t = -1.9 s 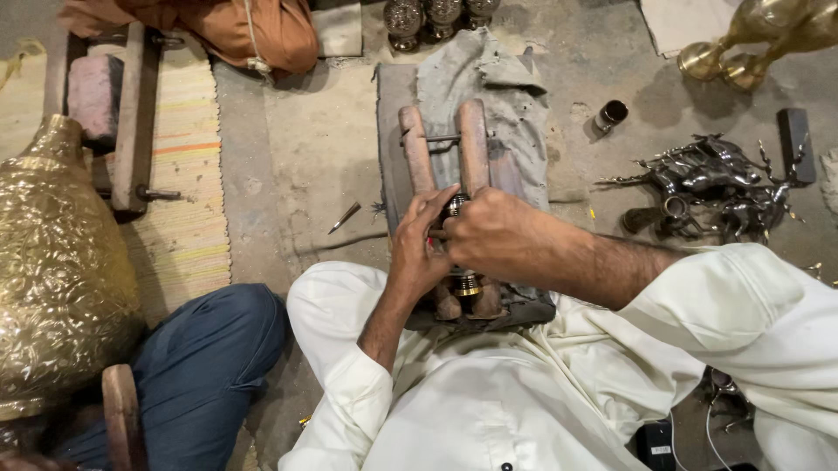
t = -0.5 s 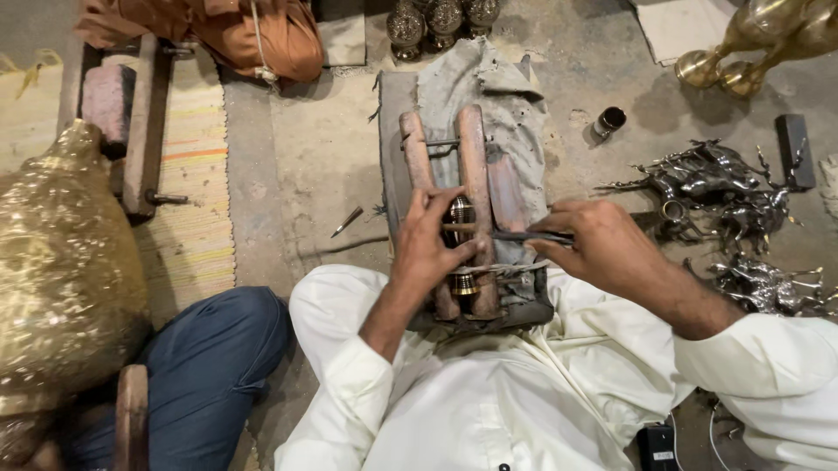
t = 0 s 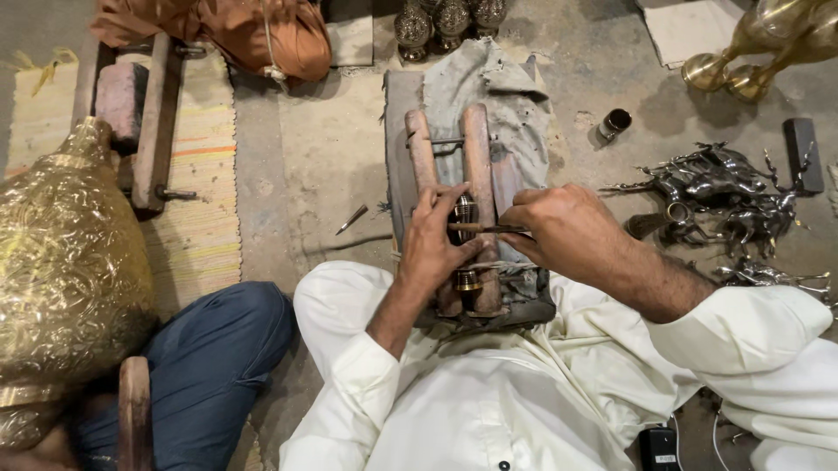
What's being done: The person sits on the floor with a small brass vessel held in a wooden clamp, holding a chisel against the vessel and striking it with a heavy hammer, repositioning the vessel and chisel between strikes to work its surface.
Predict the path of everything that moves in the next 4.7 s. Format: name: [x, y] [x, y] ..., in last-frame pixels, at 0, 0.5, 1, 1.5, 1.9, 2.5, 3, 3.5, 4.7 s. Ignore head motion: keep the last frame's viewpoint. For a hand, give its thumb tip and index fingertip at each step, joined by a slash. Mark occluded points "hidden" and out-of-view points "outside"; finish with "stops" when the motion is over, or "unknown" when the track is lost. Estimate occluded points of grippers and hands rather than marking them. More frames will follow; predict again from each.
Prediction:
metal dividers: [508, 230] [503, 232] [501, 231] [500, 234] [501, 235] [485, 231] [534, 223] [524, 240] [508, 244]
small metal chisel: [461, 228] [454, 231] [441, 223] [439, 222] [439, 223] [432, 219] [439, 209] stops
left hand: [484, 245]/[464, 182] [476, 244]/[458, 182] [461, 235]/[457, 186] [462, 235]/[459, 188] [463, 237]/[458, 188] [461, 238]/[456, 193] [465, 217]/[455, 196] [455, 218]/[456, 193] [452, 220]/[451, 196]
right hand: [504, 243]/[510, 227] [503, 241]/[511, 227] [498, 240]/[504, 228] [499, 241]/[502, 231] [503, 240]/[504, 233] [512, 237]/[505, 233] [538, 226]/[529, 216] [517, 257]/[519, 220] [505, 258]/[500, 228]

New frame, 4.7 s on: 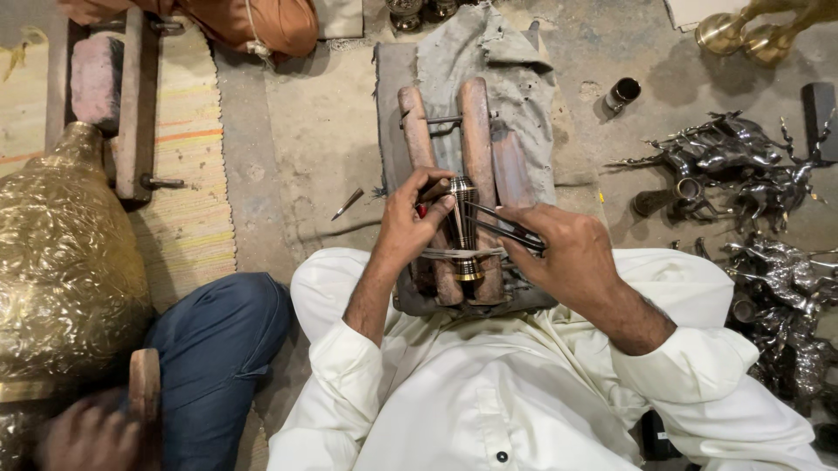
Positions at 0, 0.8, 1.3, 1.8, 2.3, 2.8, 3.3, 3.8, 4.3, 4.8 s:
metal dividers: [509, 228] [493, 216] [508, 221] [522, 225] [475, 212] [473, 213] [476, 216] [480, 212] [490, 218] [481, 207]
small metal chisel: [433, 191] [455, 204] [452, 207] [432, 203] [419, 201] [414, 200] [416, 201] [430, 200] [437, 202] [442, 200]
left hand: [450, 201]/[450, 177] [483, 221]/[465, 164] [477, 220]/[460, 166] [459, 218]/[452, 173] [450, 214]/[441, 174] [446, 213]/[437, 173] [449, 216]/[441, 173] [463, 222]/[449, 170] [469, 220]/[454, 168] [476, 223]/[456, 165]
right hand: [507, 241]/[501, 210] [521, 224]/[493, 214] [512, 230]/[493, 208] [516, 243]/[515, 210] [491, 222]/[514, 219] [480, 220]/[509, 212] [484, 220]/[511, 217] [497, 234]/[494, 223] [500, 237]/[493, 212] [508, 225]/[492, 216]

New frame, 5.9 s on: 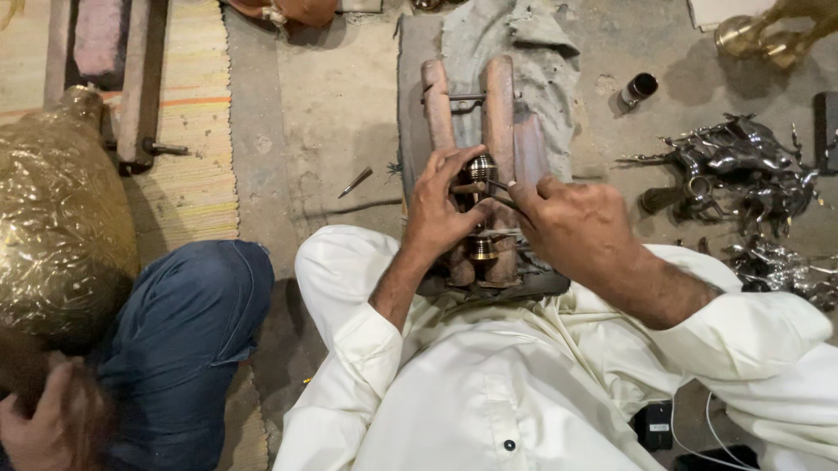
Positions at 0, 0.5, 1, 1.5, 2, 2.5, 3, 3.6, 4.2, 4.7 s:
metal dividers: [507, 196] [498, 195] [496, 193] [513, 197] [530, 200] [523, 206] [501, 210] [513, 207] [528, 206] [530, 217]
small metal chisel: [465, 188] [454, 190] [455, 188] [441, 178] [447, 178] [447, 177] [449, 182] stops
left hand: [495, 205]/[481, 147] [481, 204]/[473, 146] [477, 203]/[472, 148] [473, 170]/[474, 153] [478, 172]/[479, 153] [477, 172]/[477, 153] [481, 175]/[479, 154] stops
right hand: [514, 214]/[522, 196] [518, 212]/[508, 194] [526, 215]/[508, 191] [515, 207]/[516, 198] [528, 218]/[522, 188] [524, 223]/[525, 191] [513, 250]/[509, 230] [528, 224]/[522, 211] [526, 220]/[522, 195] [523, 225]/[521, 209]

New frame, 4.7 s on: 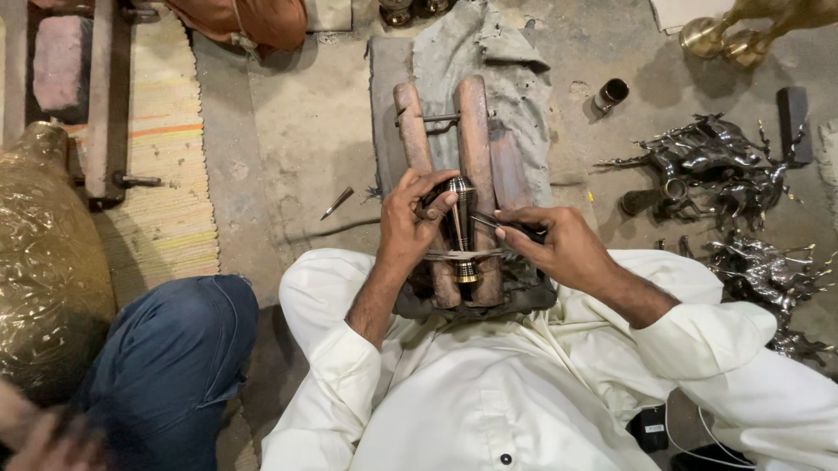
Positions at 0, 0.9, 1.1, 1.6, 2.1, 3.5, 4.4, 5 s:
metal dividers: [513, 228] [525, 224] [523, 224] [542, 214] [533, 207] hidden hidden hidden
small metal chisel: [429, 200] [436, 198] [434, 196] [419, 195] [413, 200] [426, 207] [435, 182] [423, 164]
left hand: [459, 195]/[454, 172] [464, 193]/[460, 171] [461, 192]/[459, 170] [440, 211]/[444, 180] [432, 203]/[433, 184] [448, 203]/[450, 181] [454, 190]/[447, 175] [437, 171]/[426, 154]
right hand: [507, 236]/[505, 220] [503, 211]/[525, 240] [498, 210]/[531, 242] [543, 197]/[541, 227] [544, 196]/[522, 203] [507, 216]/[500, 189] [512, 237]/[512, 224] [548, 221]/[539, 230]

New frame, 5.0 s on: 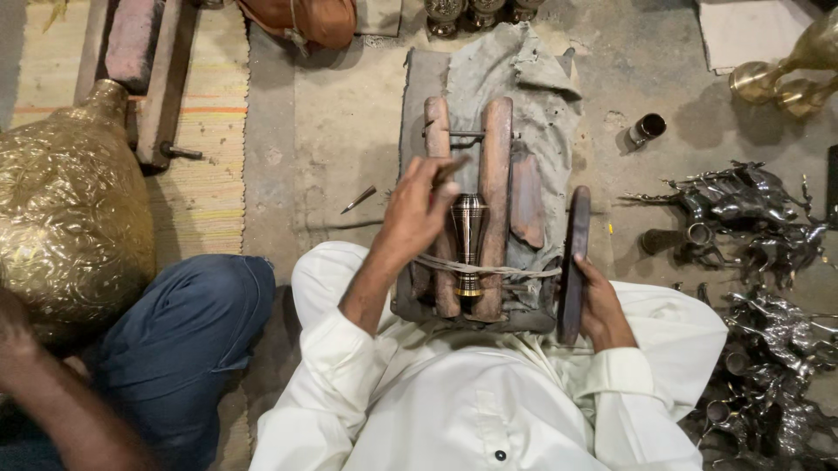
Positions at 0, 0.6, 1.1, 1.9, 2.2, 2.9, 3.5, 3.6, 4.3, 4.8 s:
small metal chisel: [448, 173] [411, 193] [405, 198] [492, 181] [507, 179] [505, 189] [478, 180] [474, 183] [443, 189] [431, 200]
dark wooden bar hammer: [574, 266] [588, 231] [473, 177] [620, 193] [645, 188] [650, 200] [637, 164] [632, 146] [554, 101] [590, 117]
left hand: [460, 182]/[452, 164] [428, 204]/[422, 187] [430, 216]/[421, 193] [489, 198]/[491, 174] [491, 197]/[499, 174] [484, 209]/[496, 186] [477, 203]/[471, 176] [473, 203]/[467, 179] [467, 201]/[449, 194] [453, 205]/[441, 189]
right hand: [566, 245]/[556, 253] [555, 242]/[563, 226] [462, 212]/[485, 186] [610, 210]/[617, 167] [640, 218]/[636, 165] [640, 209]/[641, 175] [625, 175]/[615, 134] [626, 161]/[612, 122] [534, 107]/[522, 90] [561, 126]/[537, 108]

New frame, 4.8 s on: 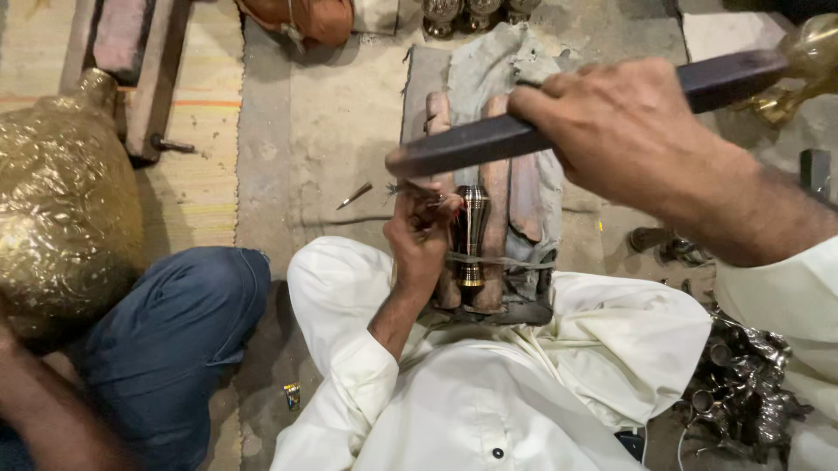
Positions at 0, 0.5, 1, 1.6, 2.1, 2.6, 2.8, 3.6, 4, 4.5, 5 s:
small metal chisel: [428, 196] [430, 200] [471, 178] [477, 183] [478, 189] [485, 188] [484, 189] [412, 174] [471, 175] [494, 177] [510, 179]
dark wooden bar hammer: [587, 115] [591, 118] [573, 156] [651, 150] [658, 163] [664, 167] [656, 175] [477, 161] [560, 175] [639, 167] [640, 173]
left hand: [450, 202]/[439, 185] [454, 204]/[442, 194] [482, 196]/[468, 172] [477, 196]/[470, 171] [485, 197]/[476, 174] [489, 197]/[483, 176] [488, 204]/[480, 187] [433, 197]/[423, 181] [479, 193]/[466, 167] [474, 194]/[486, 172] [488, 195]/[506, 170]
right hand: [559, 123]/[536, 106] [550, 134]/[518, 99] [562, 183]/[558, 140] [638, 164]/[628, 128] [638, 172]/[628, 140] [641, 181]/[629, 146] [634, 185]/[627, 146] [476, 196]/[493, 175] [557, 206]/[561, 165] [621, 186]/[614, 135] [628, 211]/[637, 175]

